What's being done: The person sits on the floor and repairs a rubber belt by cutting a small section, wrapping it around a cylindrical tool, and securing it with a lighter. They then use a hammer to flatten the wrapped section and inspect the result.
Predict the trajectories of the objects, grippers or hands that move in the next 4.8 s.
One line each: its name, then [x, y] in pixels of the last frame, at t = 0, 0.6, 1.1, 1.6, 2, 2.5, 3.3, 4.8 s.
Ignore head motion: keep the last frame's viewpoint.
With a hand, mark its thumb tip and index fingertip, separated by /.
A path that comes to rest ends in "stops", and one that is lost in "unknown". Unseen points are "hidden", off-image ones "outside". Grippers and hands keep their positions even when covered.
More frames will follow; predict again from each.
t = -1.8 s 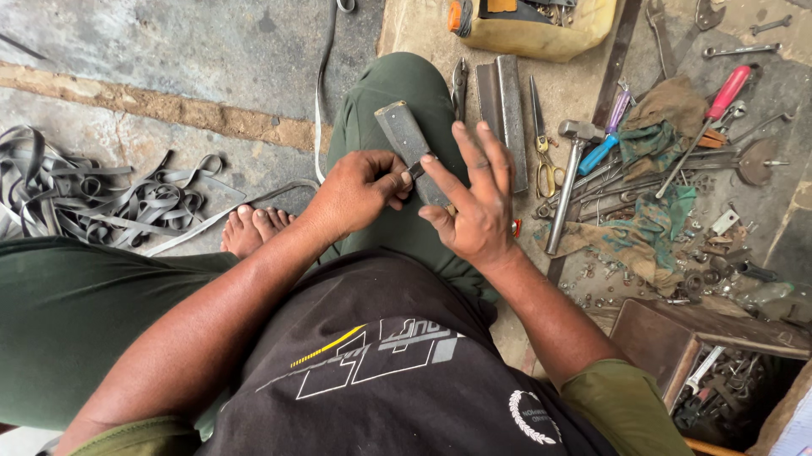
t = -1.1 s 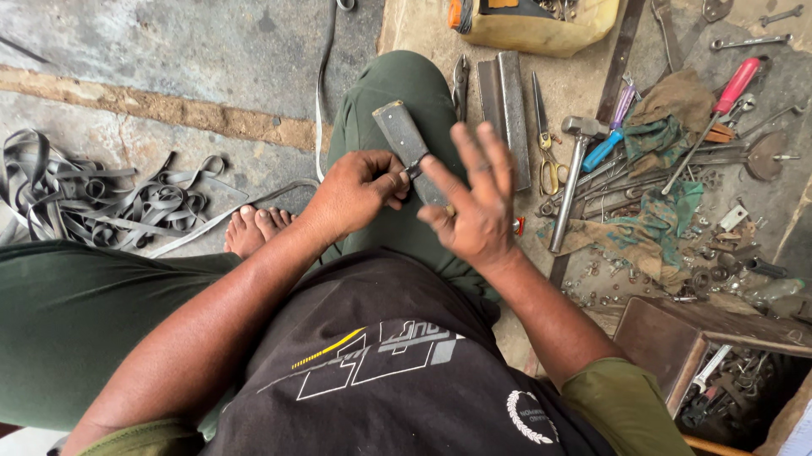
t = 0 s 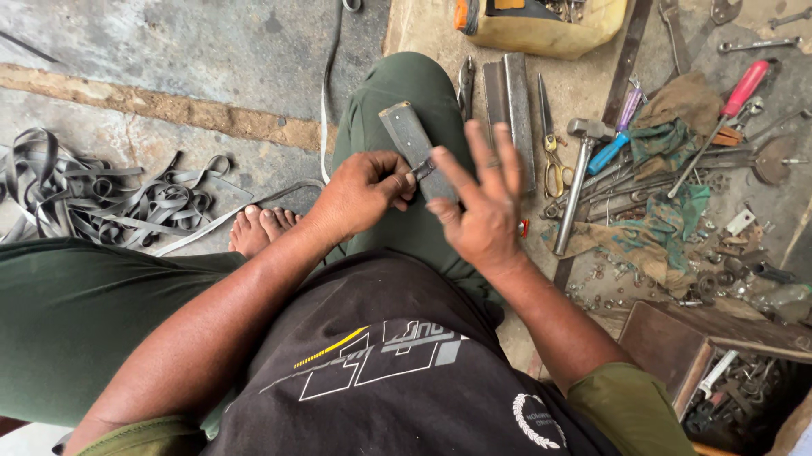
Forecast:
flat grey sanding block: [415, 149] [415, 149] [415, 149] [415, 149] [423, 158] [550, 122] [579, 130] [579, 130]
long grey rubber belt strip: [422, 168] [416, 175] [421, 168] [420, 167] [399, 143] [383, 116] [405, 161] [219, 44]
left hand: [407, 178]/[405, 191] [406, 178]/[405, 191] [405, 177]/[403, 190] [405, 175]/[402, 190] [388, 156]/[389, 168] [372, 133]/[374, 145] [383, 184]/[386, 194] [229, 64]/[232, 65]
right hand: [425, 210]/[434, 156] [424, 211]/[431, 156] [423, 213]/[433, 152] [475, 166]/[512, 121] [410, 200]/[454, 131] [539, 132]/[590, 88] [445, 122]/[481, 58] [471, 126]/[487, 93]

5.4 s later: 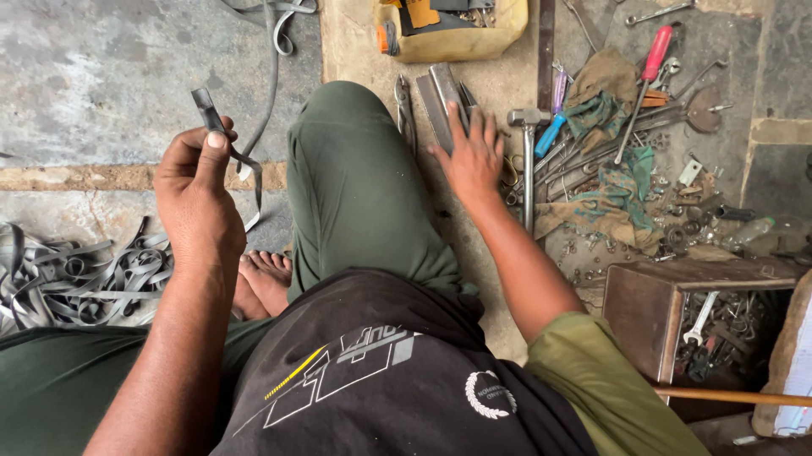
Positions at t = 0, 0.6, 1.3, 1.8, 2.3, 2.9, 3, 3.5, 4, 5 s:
long grey rubber belt strip: [212, 119] [226, 120] [236, 127] [248, 122] [248, 122] [250, 122] [249, 122] [248, 121] [249, 125] [293, 154]
left hand: [221, 138]/[224, 139] [233, 140]/[242, 142] [240, 145]/[246, 143] [251, 142]/[261, 147] [253, 140]/[265, 146] [256, 142]/[266, 147] [255, 140]/[266, 146] [254, 140]/[265, 146] [254, 143]/[264, 149] [275, 178]/[264, 169]
right hand: [430, 149]/[456, 103] [444, 146]/[462, 108] [459, 127]/[458, 115] [385, 134]/[398, 152] [327, 135]/[352, 155] [331, 123]/[344, 154] [327, 126]/[340, 151] [321, 138]/[316, 129] [304, 141]/[336, 163] [296, 169]/[275, 154]

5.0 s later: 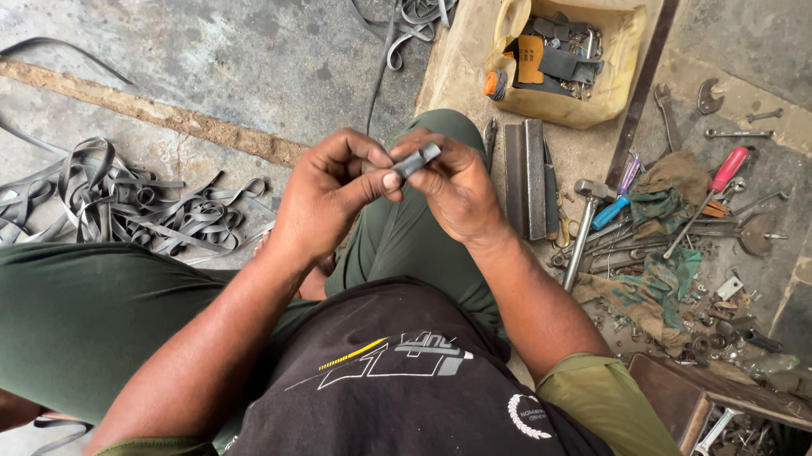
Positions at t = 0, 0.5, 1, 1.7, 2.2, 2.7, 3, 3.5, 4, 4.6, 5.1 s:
long grey rubber belt strip: [415, 161] [424, 192] [394, 173] [367, 155] [367, 159] [366, 161] [365, 165] [375, 153] [374, 154] [376, 157] [345, 91]
left hand: [391, 177]/[383, 166] [396, 206]/[384, 198] [379, 183]/[364, 177] [354, 165]/[360, 160] [355, 167]/[363, 160] [356, 170]/[362, 164] [356, 174]/[364, 164] [358, 169]/[365, 164] [355, 164]/[368, 162] [360, 159]/[358, 163] [349, 45]/[353, 48]
right hand: [413, 175]/[400, 157] [417, 207]/[413, 185] [415, 181]/[422, 170] [390, 163]/[398, 152] [377, 159]/[382, 149] [374, 159]/[381, 150] [373, 160]/[381, 153] [373, 153]/[392, 122] [391, 149]/[383, 130] [391, 149]/[387, 127] [544, 181]/[550, 171]

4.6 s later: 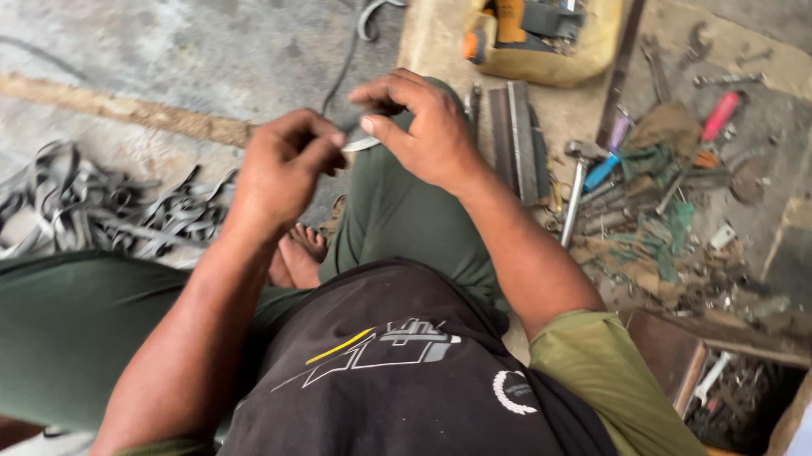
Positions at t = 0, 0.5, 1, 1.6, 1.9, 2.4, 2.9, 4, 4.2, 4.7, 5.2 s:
long grey rubber belt strip: [355, 134] [317, 66] [522, 126] [511, 120] [508, 122] [512, 122] [543, 105] [506, 129] [504, 127] [506, 127] [512, 125]
steel hammer: [575, 190] [575, 190] [575, 184] [575, 178] [569, 184] [558, 176] [527, 155] [536, 150] [533, 154] [534, 148] [563, 162]
left hand: [338, 138]/[337, 142] [316, 15]/[320, 18] [498, 136]/[494, 137] [504, 120]/[497, 118] [499, 124]/[493, 121] [504, 124]/[498, 122] [494, 129]/[488, 139] [494, 137]/[491, 147] [494, 134]/[491, 144] [494, 137]/[491, 148] [501, 131]/[498, 142]
right hand: [369, 124]/[363, 101] [533, 147]/[538, 136] [683, 102]/[637, 51] [578, 159]/[593, 149] [559, 180]/[583, 173] [551, 162]/[557, 160] [516, 143]/[529, 146] [525, 145]/[539, 146] [529, 141]/[546, 138] [523, 145]/[539, 143] [555, 133]/[563, 136]

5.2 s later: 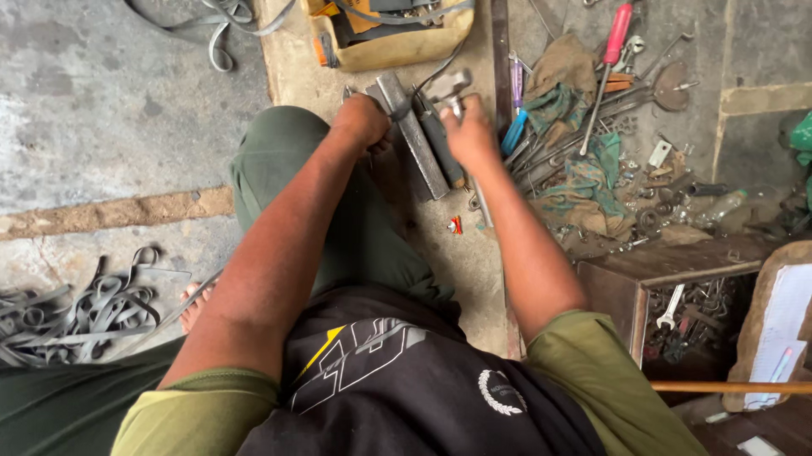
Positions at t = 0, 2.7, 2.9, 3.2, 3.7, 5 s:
long grey rubber belt strip: [401, 111] [190, 191] [163, 180] [158, 180] [161, 196] [125, 176]
steel hammer: [464, 133] hidden [481, 147] stops
left hand: [392, 121]/[394, 133] [203, 225]/[216, 207] [184, 213]/[180, 180] [178, 211]/[168, 173] [170, 217]/[185, 223] [141, 217]/[157, 204]

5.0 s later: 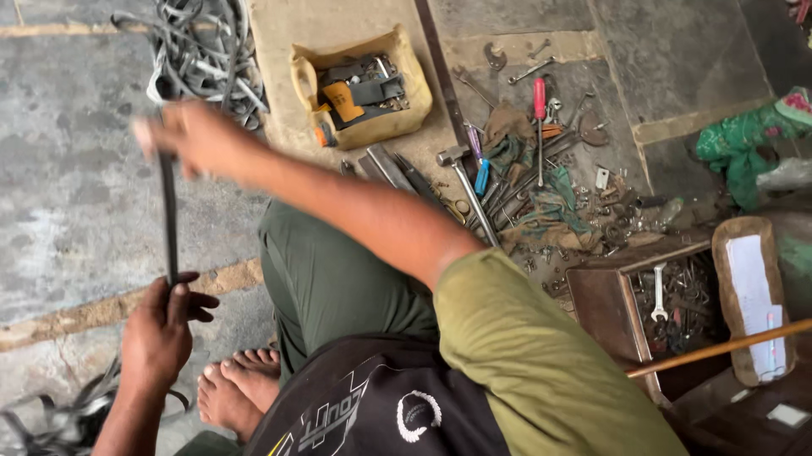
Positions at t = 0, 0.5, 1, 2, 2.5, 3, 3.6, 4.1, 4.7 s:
long grey rubber belt strip: [171, 247] [172, 241] [200, 255] [212, 165] [215, 250] [226, 239] [219, 240] [204, 261] [215, 262]
left hand: [182, 284]/[193, 275] [184, 289]/[199, 276] [202, 273]/[222, 266] [158, 316]/[151, 305] [221, 264]/[225, 268] [224, 279]/[229, 285] [207, 264]/[218, 271] [181, 258]/[203, 272] [195, 249]/[191, 259]

